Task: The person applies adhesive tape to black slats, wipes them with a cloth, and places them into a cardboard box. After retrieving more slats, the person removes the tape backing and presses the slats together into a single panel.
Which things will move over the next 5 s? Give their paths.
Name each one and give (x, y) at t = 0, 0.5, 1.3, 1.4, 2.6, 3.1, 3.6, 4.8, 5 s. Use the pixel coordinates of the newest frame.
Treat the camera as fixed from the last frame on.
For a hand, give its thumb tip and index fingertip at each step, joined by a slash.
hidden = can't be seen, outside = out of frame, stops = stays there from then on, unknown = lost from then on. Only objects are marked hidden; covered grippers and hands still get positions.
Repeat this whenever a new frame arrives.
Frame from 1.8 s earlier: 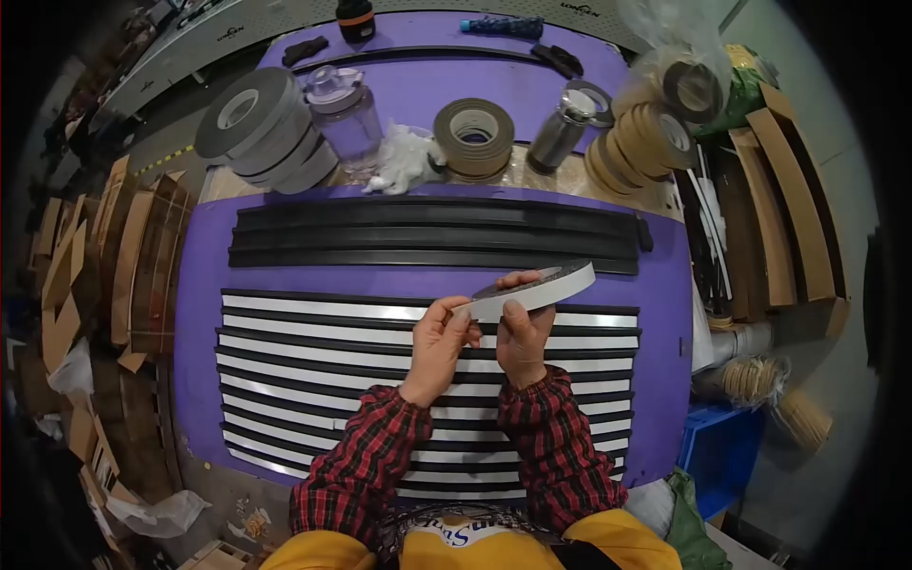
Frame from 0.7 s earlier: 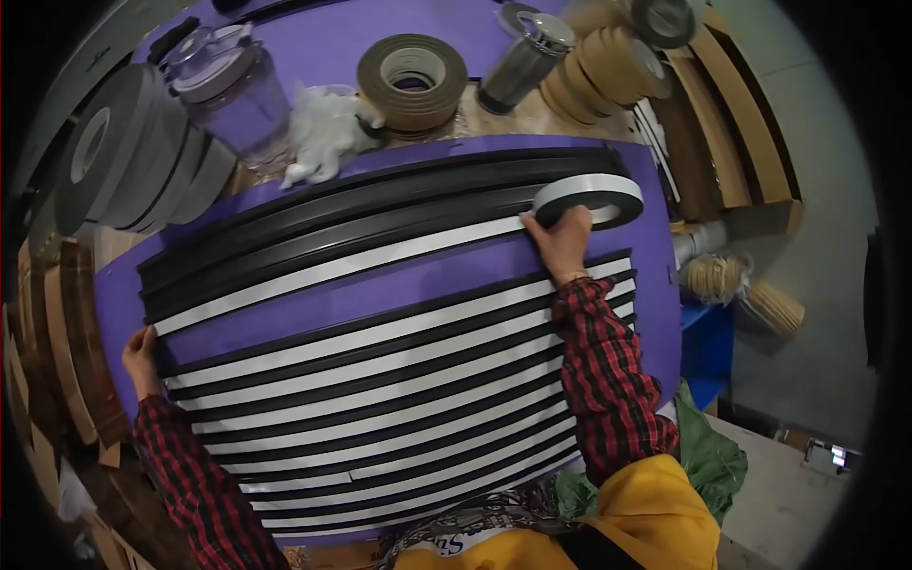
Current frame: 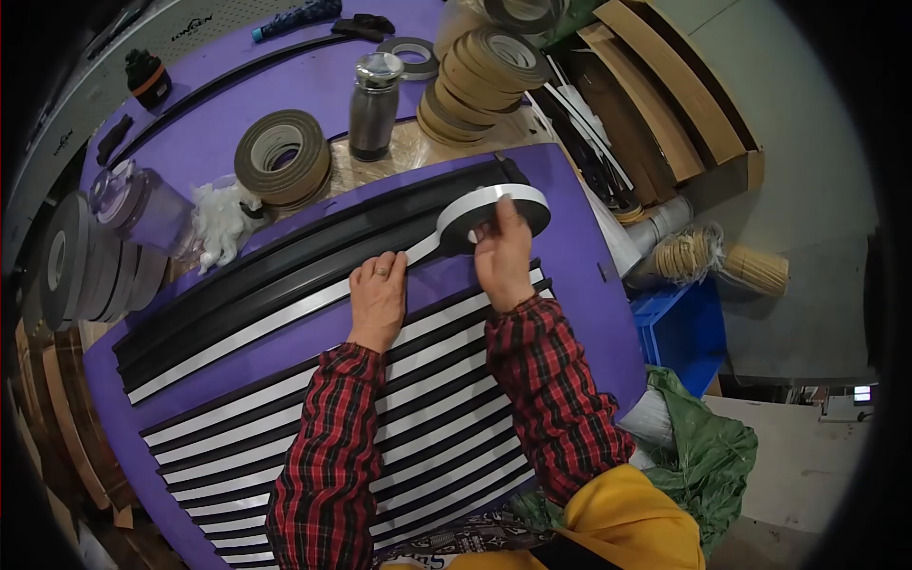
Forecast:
white-faced foam tape roll: (493, 218) (590, 196) (598, 196) (598, 196) (638, 163) (565, 258) (448, 293) (450, 228) (447, 227)
small black cutter: (513, 171) (513, 171) (544, 169) (536, 213) (477, 145) stops
long black slat: (328, 295) (328, 295) (328, 295) (328, 295) (334, 292) (297, 336) (338, 312) stops
long black slat: (315, 271) (315, 271) (315, 271) (315, 271) (315, 271) (315, 271) (300, 277) (314, 294) (314, 294)
long black slat: (304, 248) (304, 248) (304, 248) (304, 248) (304, 248) (304, 248) (292, 258) (302, 273) (302, 273)
left hand: (401, 276)/(404, 257) (399, 280)/(411, 254) (465, 248)/(476, 227) (466, 248)/(477, 229) (469, 248)/(480, 228) (302, 288)/(297, 283) (295, 266)/(287, 251) (128, 385)/(131, 386) (126, 384)/(129, 386)
right hand: (501, 201)/(493, 194) (533, 204)/(555, 197) (540, 178)/(545, 162) (542, 220)/(545, 204) (609, 174)/(619, 168) (549, 281)/(550, 240) (399, 314)/(426, 268) (396, 251)/(431, 247) (393, 251)/(426, 242)

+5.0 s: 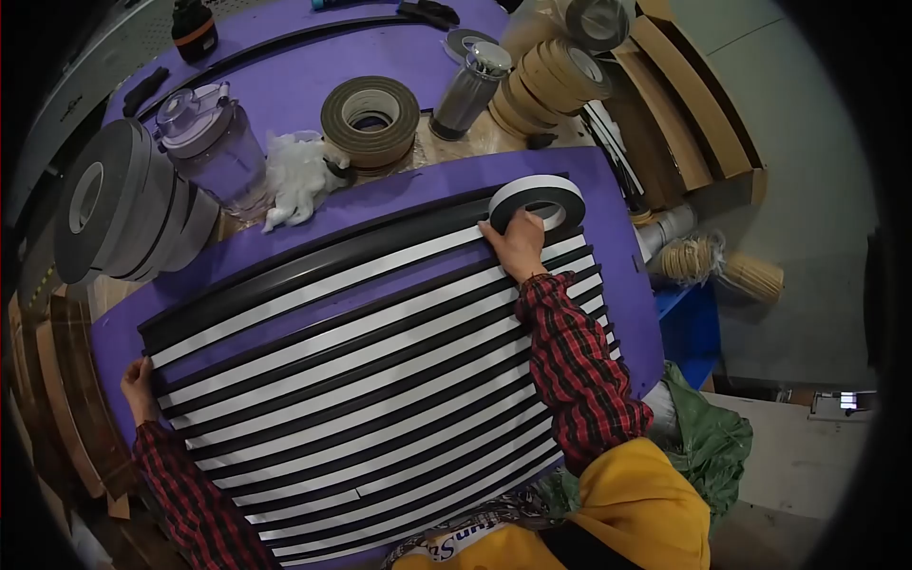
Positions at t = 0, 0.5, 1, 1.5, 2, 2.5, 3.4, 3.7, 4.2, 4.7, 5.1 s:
white-faced foam tape roll: (537, 208) (544, 214) (631, 187) (624, 172) (624, 172) (624, 172) (620, 172) (662, 164) (648, 204) (533, 239) (534, 182)
small black cutter: (540, 141) (540, 141) (540, 141) (540, 141) (566, 179) (590, 219) (478, 141) stops
left hand: (145, 358)/(148, 361) (397, 274)/(396, 262) (489, 246)/(494, 226) (489, 246)/(496, 226) (489, 248)/(496, 227) (533, 224)/(543, 200) (536, 225)/(547, 208) (535, 225)/(547, 212) (389, 262)/(380, 270) (288, 326)/(295, 317) (141, 343)/(142, 345)
right hand: (481, 225)/(509, 221) (497, 220)/(509, 204) (594, 194)/(608, 190) (584, 146)/(593, 137) (544, 143)/(560, 145) (598, 227)/(602, 211) (582, 179)/(603, 168) (630, 171)/(643, 168) (623, 208)/(622, 189) (580, 231)/(549, 205) (491, 194)/(506, 191)

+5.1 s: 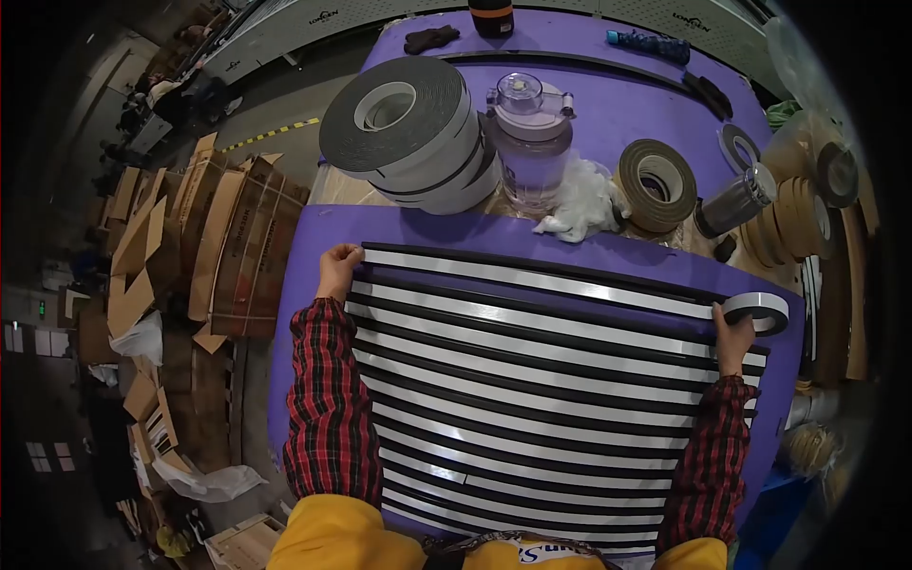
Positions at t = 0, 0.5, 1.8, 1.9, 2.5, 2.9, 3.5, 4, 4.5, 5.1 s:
white-faced foam tape roll: (754, 313) (751, 310) (806, 326) (802, 323) (806, 310) (806, 310) (806, 310) (799, 307) (790, 318) (788, 325)
small black cutter: (724, 249) (724, 249) (724, 249) (724, 249) (725, 233) (779, 341) (760, 281) (727, 250) stops
white wiping cloth: (581, 201) (581, 201) (581, 201) (581, 201) (581, 201) (581, 201) (581, 201) (581, 201) (581, 201) (608, 212)
long black slat: (561, 278) (561, 278) (561, 278) (561, 278) (561, 278) (561, 278) (561, 278) (596, 284) stops
left hand: (360, 250)/(359, 252) (362, 251)/(360, 251) (711, 320)/(725, 311) (711, 321)/(727, 311) (717, 322)/(730, 300) (719, 320)/(734, 298) (719, 321)/(733, 299) (720, 321)/(734, 298) (699, 308)/(698, 293) (610, 245)/(616, 234)
right hand: (719, 304)/(729, 308) (708, 303)/(727, 316) (777, 318)/(789, 319) (773, 320)/(786, 320) (721, 244)/(735, 234) (783, 343)/(785, 340) (769, 295)/(773, 292) (779, 307)/(792, 302) (773, 341)/(783, 319) (676, 495)/(694, 477)

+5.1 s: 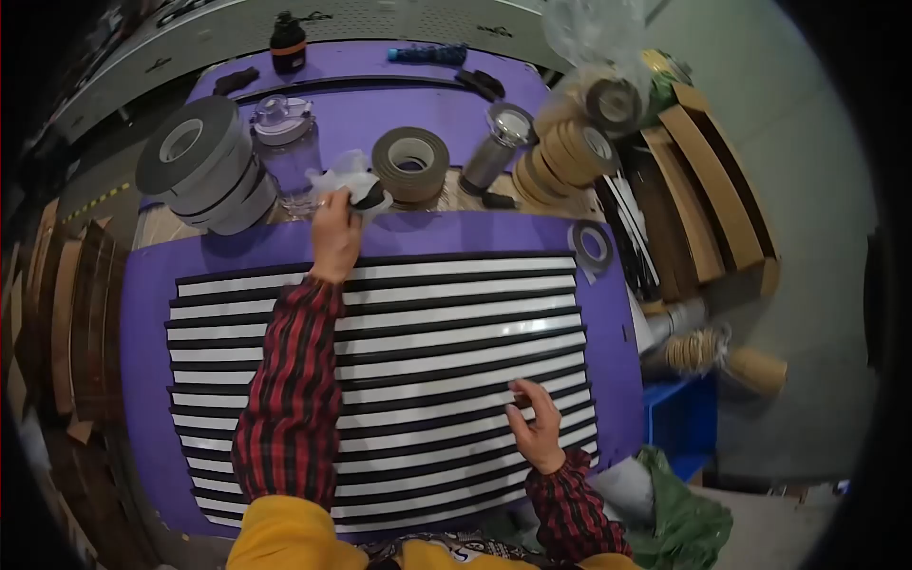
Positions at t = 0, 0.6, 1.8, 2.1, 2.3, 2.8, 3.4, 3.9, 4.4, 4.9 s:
white wiping cloth: (349, 185) (425, 541) (539, 474) (504, 495) (456, 520) (572, 439) (515, 470) (372, 476) (632, 399) (456, 472)
left hand: (355, 209)/(357, 198) (405, 541)/(411, 525) (324, 495)/(313, 473) (324, 496)/(313, 475) (325, 496)/(313, 475) (325, 494)/(313, 474) (323, 494)/(312, 473) (323, 469)/(312, 449) (326, 453)/(314, 429) (417, 473)/(417, 458)
right hand: (510, 406)/(517, 382) (428, 543)/(435, 512) (533, 491)/(543, 479) (489, 502)/(502, 492) (451, 525)/(458, 516) (573, 441)/(568, 433) (514, 475)/(505, 468) (381, 489)/(367, 483) (627, 397)/(635, 381) (486, 487)/(486, 451)

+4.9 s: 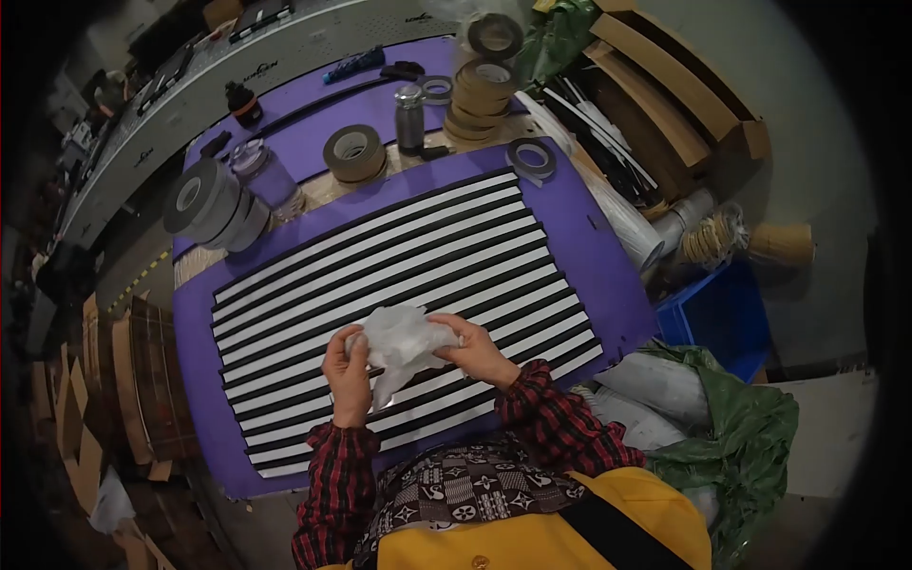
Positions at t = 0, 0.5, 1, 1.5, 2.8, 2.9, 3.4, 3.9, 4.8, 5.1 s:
white wiping cloth: (402, 342) (556, 361) (408, 465) (395, 469) (511, 531) (514, 527) (502, 522) (466, 488) (484, 457) (493, 451)
left hand: (361, 338)/(362, 329) (524, 385)/(520, 310) (423, 463)/(424, 423) (396, 457)/(392, 428) (503, 533)/(512, 525) (511, 535)/(521, 527) (490, 532)/(499, 527) (476, 497)/(474, 480) (464, 353)/(465, 345) (481, 382)/(478, 382)
right hand: (432, 353)/(426, 322) (612, 351)/(588, 336) (404, 468)/(427, 418) (392, 468)/(404, 439) (518, 530)/(517, 516) (519, 522)/(520, 512) (500, 522)/(491, 516) (454, 488)/(464, 482) (481, 459)/(482, 448) (490, 452)/(485, 444)

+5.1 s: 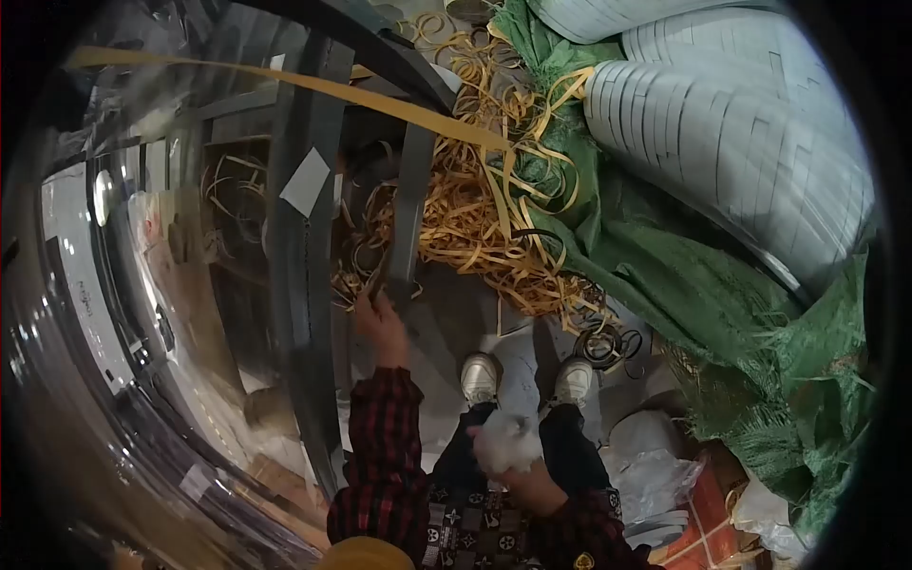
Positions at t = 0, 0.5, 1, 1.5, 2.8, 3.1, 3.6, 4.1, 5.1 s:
white wiping cloth: (506, 443) (473, 453) (452, 420) (486, 449) (484, 293) (495, 314) (583, 341) (597, 405) (551, 339)
short tan tape backing strip: (378, 279) (451, 319) hidden hidden hidden hidden hidden hidden hidden
long tan tape backing strip: hidden hidden hidden hidden (462, 339) (457, 354) (533, 333) (518, 317) (490, 358)
left hand: (379, 291)/(381, 292) (431, 366)/(430, 358) (425, 394)/(424, 380) (302, 251)/(309, 251) (469, 348)/(460, 338) (546, 421)/(548, 415) (378, 304)/(378, 284) (360, 201)/(357, 194) (462, 388)/(457, 385)
right hand: (486, 471)/(482, 429) (462, 471)/(469, 415) (452, 449)/(455, 409) (476, 476)/(484, 426) (483, 309)/(457, 288) (498, 333)/(472, 296) (585, 372)/(543, 307) (579, 441)/(555, 388) (552, 382)/(528, 318)

